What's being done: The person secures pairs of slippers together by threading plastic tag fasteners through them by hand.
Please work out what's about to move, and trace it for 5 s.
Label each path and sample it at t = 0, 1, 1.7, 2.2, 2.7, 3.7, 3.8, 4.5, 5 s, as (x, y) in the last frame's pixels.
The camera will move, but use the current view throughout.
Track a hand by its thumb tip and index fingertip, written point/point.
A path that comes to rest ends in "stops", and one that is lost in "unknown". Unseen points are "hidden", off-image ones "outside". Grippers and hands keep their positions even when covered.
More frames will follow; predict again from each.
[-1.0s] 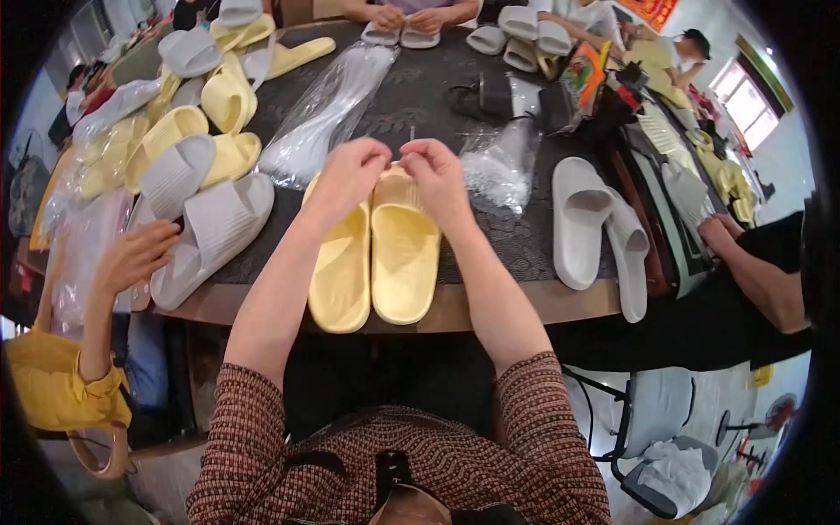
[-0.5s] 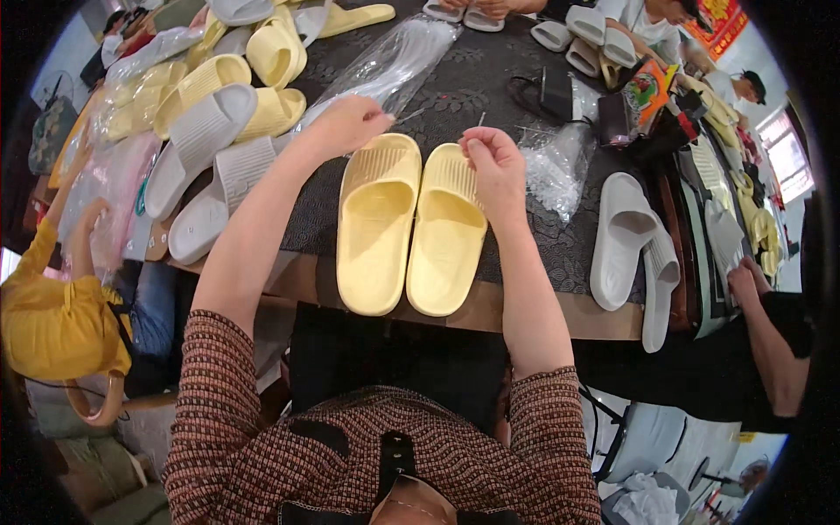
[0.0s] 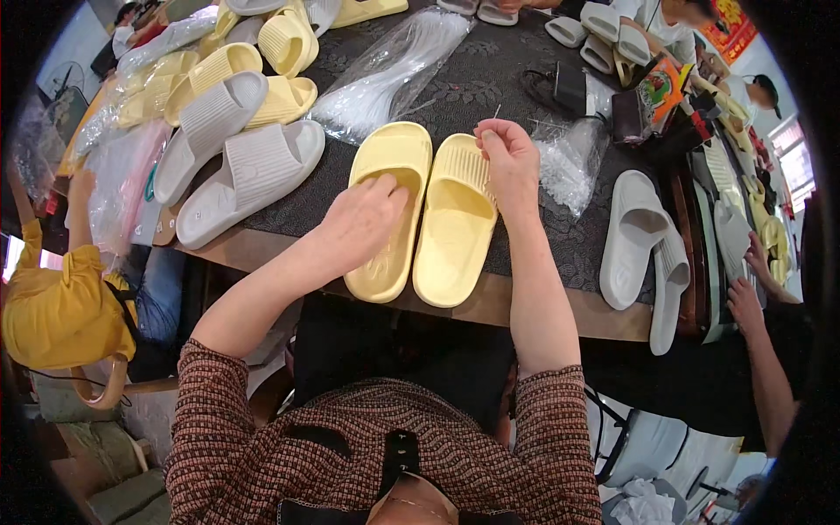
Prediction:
thin clear plastic tag fastener: (486, 129) (430, 125) (445, 130) (461, 136) (442, 127) (442, 136) (442, 137) (447, 144) (448, 147)
left hand: (388, 215)/(397, 200) (414, 197)/(422, 179) (431, 135)/(437, 121) (449, 136)/(450, 137) (430, 122)/(434, 123) (433, 132)/(438, 134) (432, 135)/(438, 136) (441, 141)/(443, 146) (441, 150)/(444, 154)
right hand: (486, 132)/(479, 128) (432, 121)/(429, 122) (462, 136)/(455, 132) (477, 131)/(470, 124) (453, 140)/(448, 136) (448, 146)/(444, 145) (448, 146)/(444, 145) (452, 151)/(452, 155) (456, 154)/(456, 158)

